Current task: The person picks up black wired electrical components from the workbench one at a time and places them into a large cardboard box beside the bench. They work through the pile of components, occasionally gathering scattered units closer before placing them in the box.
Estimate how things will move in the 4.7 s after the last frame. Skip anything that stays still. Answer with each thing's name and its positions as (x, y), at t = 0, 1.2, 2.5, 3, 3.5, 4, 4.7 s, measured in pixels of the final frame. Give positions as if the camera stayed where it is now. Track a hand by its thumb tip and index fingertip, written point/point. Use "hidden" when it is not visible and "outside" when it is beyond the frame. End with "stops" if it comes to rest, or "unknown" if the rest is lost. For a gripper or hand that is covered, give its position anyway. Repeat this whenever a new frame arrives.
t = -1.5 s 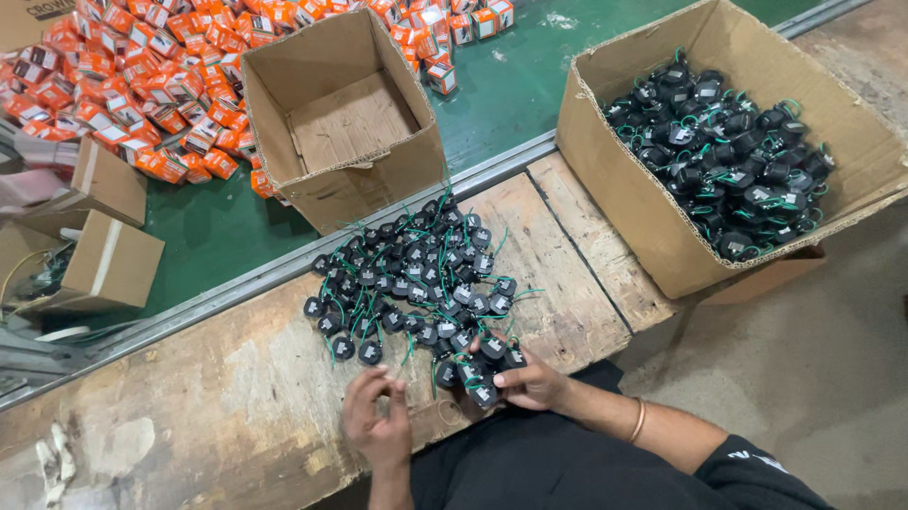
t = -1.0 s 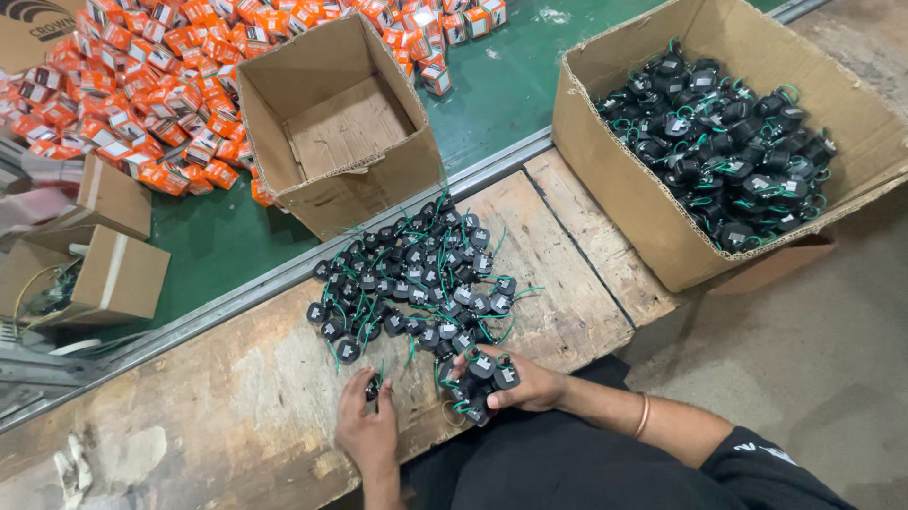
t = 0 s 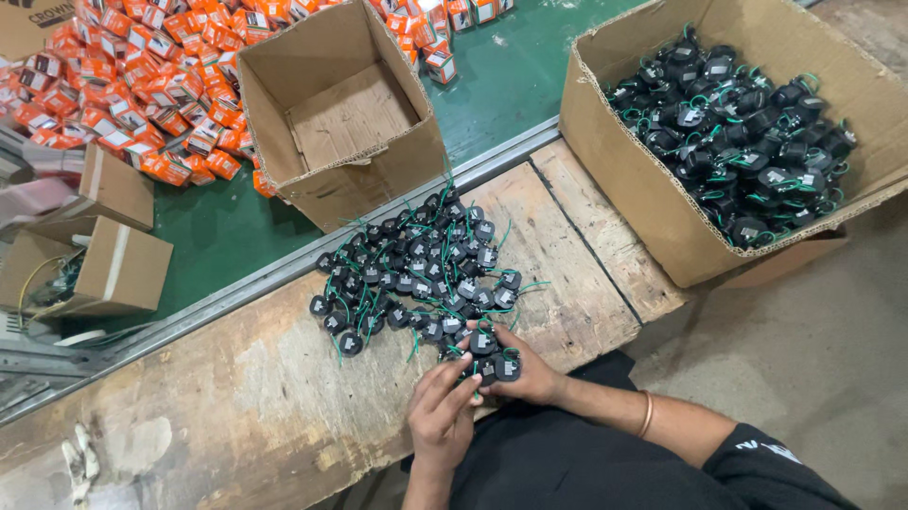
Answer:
bunch of black wired components: (487, 360) (479, 373) (721, 114) hidden hidden hidden hidden
black component with green wire: hidden hidden (417, 354) (402, 370) (467, 382) (477, 385) (491, 397)
left hand: (478, 392)/(476, 376) (446, 395)/(426, 359) (411, 372)/(399, 356) (396, 378)/(386, 374) (456, 368)/(452, 364) (469, 382)/(453, 381) (441, 374)/(438, 358)
right hand: (484, 391)/(471, 324) (501, 393)/(467, 336) (744, 104)/(766, 79) (619, 205)/(621, 184) (476, 395)/(455, 372) (477, 400)/(459, 371) (485, 404)/(462, 405)

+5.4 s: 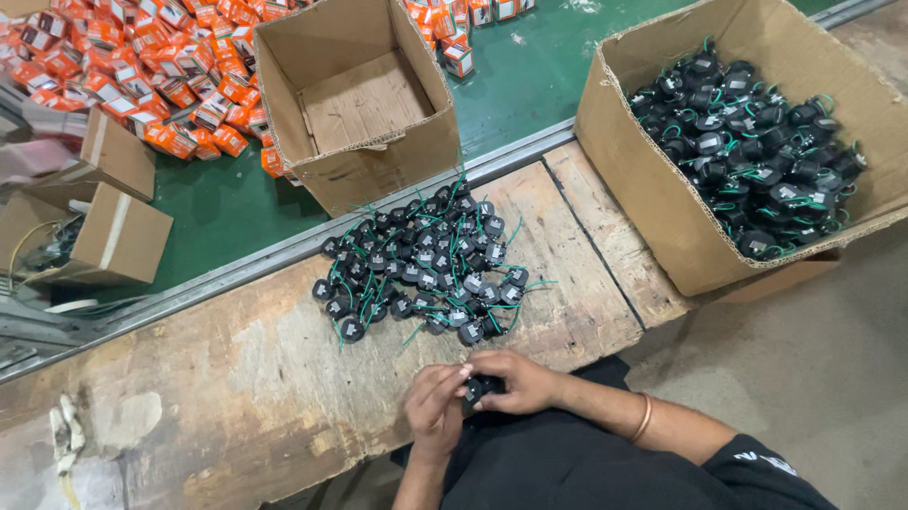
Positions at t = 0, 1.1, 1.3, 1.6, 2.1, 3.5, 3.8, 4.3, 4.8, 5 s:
black component with green wire: (478, 387) (480, 374) (479, 371) (489, 363) hidden hidden hidden hidden hidden hidden
black component with green wire: (436, 322) (436, 322) (435, 322) (402, 327) (483, 372) (502, 385) (502, 383) (503, 380) (505, 375) (508, 367)
black component with green wire: hidden (427, 303) (427, 303) (427, 303) (427, 303) (427, 303) (427, 303) (415, 330) (473, 378) (474, 388)
left hand: (465, 381)/(466, 371) (434, 344)/(424, 321) (419, 334)/(414, 321) (393, 343)/(393, 335) (460, 370)/(469, 352) (422, 338)/(408, 321) (440, 350)/(425, 325) (400, 328)/(397, 317) (459, 356)/(457, 349) (460, 372)/(461, 366)
right hand: (482, 406)/(466, 376) (479, 392)/(458, 370) (480, 391)/(465, 389) (476, 388)/(463, 363) (481, 393)/(469, 364) (482, 412)/(487, 390) (480, 410)/(487, 388) (480, 408)/(486, 386) (479, 398)/(465, 363) (479, 386)/(476, 369)

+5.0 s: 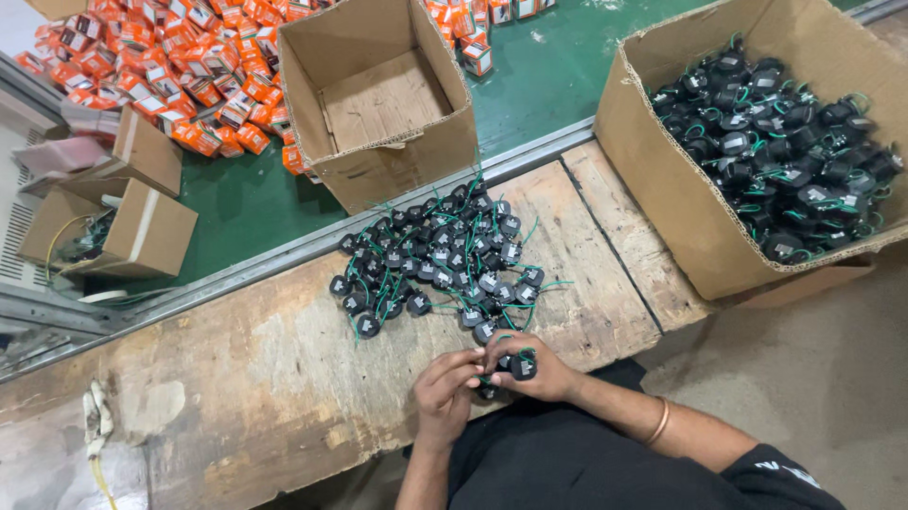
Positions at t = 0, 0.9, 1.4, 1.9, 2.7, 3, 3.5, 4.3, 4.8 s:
black component with green wire: (522, 366) (514, 384) (518, 386) (553, 367) (763, 73) (712, 121) hidden hidden hidden
black component with green wire: (488, 385) (494, 382) (488, 390) (516, 374) (727, 74) (683, 130) hidden hidden hidden
black component with green wire: (366, 326) (366, 326) (366, 326) (381, 328) (384, 348) (386, 349) (385, 339) stops
left hand: (475, 369)/(475, 363) (487, 386)/(470, 381) (420, 345)/(405, 336) (410, 335)/(397, 325) (395, 331)/(389, 323) (400, 331)/(393, 323) (397, 332)/(381, 321) (560, 415)/(570, 377) (545, 404)/(546, 376)
right hand: (492, 384)/(490, 368) (490, 405)/(482, 374) (495, 407)/(483, 381) (526, 381)/(512, 356) (736, 81)/(749, 48) (681, 137)/(686, 111) (683, 106)/(687, 77) (523, 447)/(483, 404) (504, 426)/(483, 395)

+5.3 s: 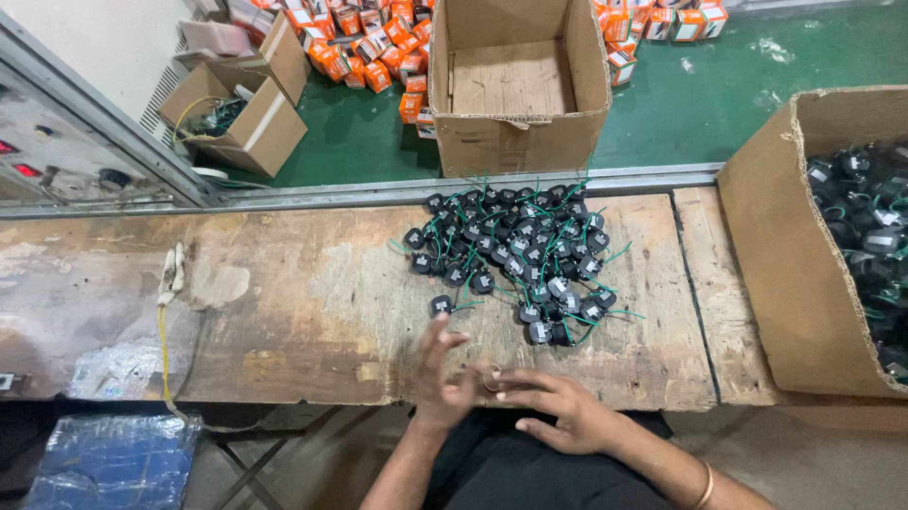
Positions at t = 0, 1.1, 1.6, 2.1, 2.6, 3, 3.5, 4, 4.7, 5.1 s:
black component with green wire: (441, 306) (451, 332) (521, 385) (532, 387) (532, 393) (532, 385) (527, 394) stops
left hand: (473, 362)/(451, 335) (454, 342)/(456, 337) (517, 382)/(516, 381) (519, 380)/(525, 377) (523, 383)/(532, 377) (524, 390)/(525, 379) (522, 386)/(506, 373) (494, 343)/(486, 321) (502, 349)/(496, 326) (506, 353)/(500, 324)
right hand: (519, 428)/(503, 398) (525, 394)/(513, 349) (522, 399)/(513, 350) (517, 406)/(515, 365) (519, 410)/(513, 384) (516, 404)/(518, 382) (514, 409)/(511, 384) (514, 420)/(512, 396) stops

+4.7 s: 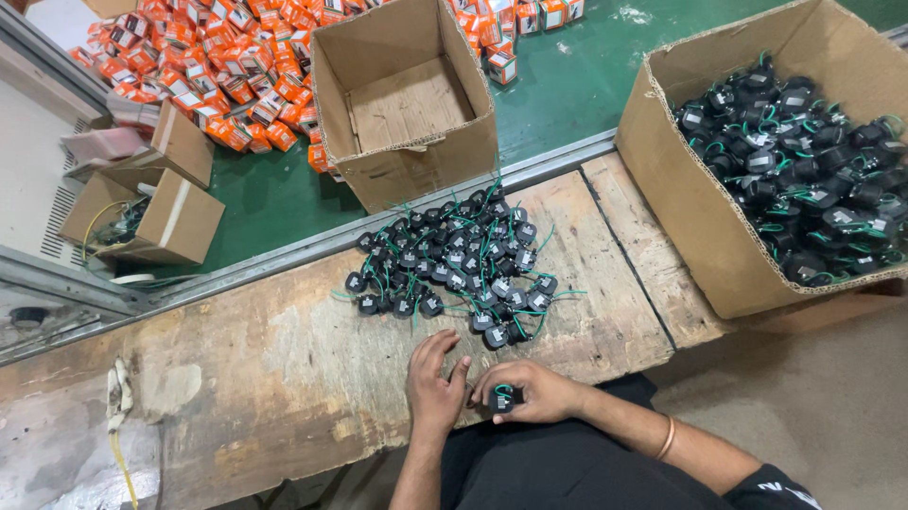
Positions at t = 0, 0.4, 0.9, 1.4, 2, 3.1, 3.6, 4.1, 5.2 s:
black component with green wire: (501, 399) (501, 398) (502, 398) (501, 397) (501, 397) (501, 401) (501, 399) (502, 397) (504, 380)
black component with green wire: (481, 320) (481, 320) (481, 320) (481, 320) (481, 320) (468, 336) (468, 336) (468, 336) (489, 367)
left hand: (467, 359)/(455, 339) (472, 362)/(458, 336) (482, 369)/(476, 325) (487, 369)/(482, 320) (493, 359)/(484, 317) (457, 413)/(459, 392) (405, 382)/(405, 368) (438, 341)/(434, 324) (468, 374)/(470, 364)
right hand: (496, 425)/(485, 403) (496, 422)/(487, 402) (496, 422)/(489, 402) (494, 422)/(488, 402) (494, 420)/(486, 400) (495, 425)/(483, 405) (495, 423)/(482, 402) (495, 419)/(481, 401) (492, 398)/(478, 343)

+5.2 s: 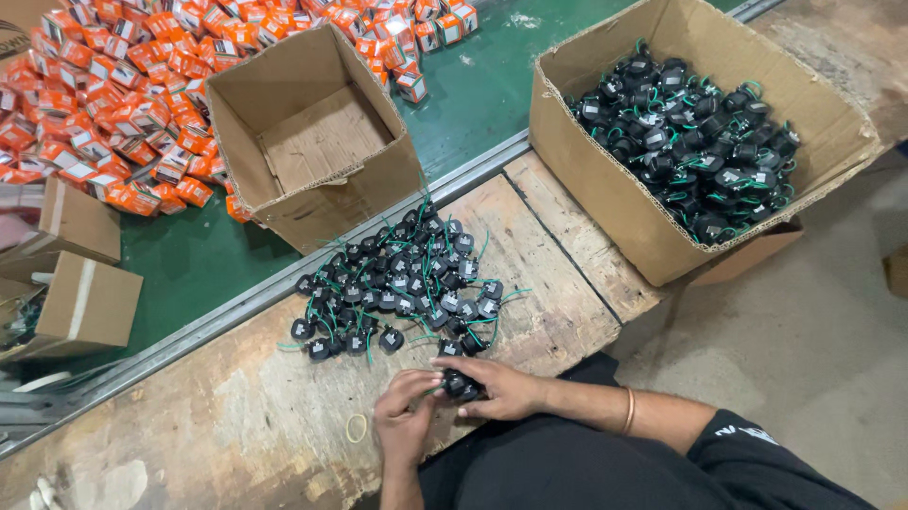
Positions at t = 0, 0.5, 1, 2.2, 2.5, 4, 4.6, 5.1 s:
black component with green wire: (470, 391) (481, 399) (477, 402) (710, 199) (689, 207) hidden hidden hidden
black component with green wire: (453, 381) (462, 402) (458, 402) (698, 184) (678, 198) hidden hidden hidden
black component with green wire: (450, 348) (450, 348) (450, 348) (450, 348) (450, 348) (435, 360) (443, 369) (466, 393)
left hand: (434, 393)/(433, 383) (434, 406)/(437, 392) (457, 400)/(442, 396) (429, 372)/(421, 362) (430, 372)/(421, 362) (448, 366)/(428, 348) (437, 369)/(428, 359) (449, 379)/(453, 369)
right hand: (461, 411)/(436, 360) (467, 435)/(446, 393) (459, 415)/(448, 389) (694, 191)/(708, 151) (660, 202)/(671, 176) (476, 398)/(470, 394) (475, 388)/(458, 365) (481, 397)/(460, 368)

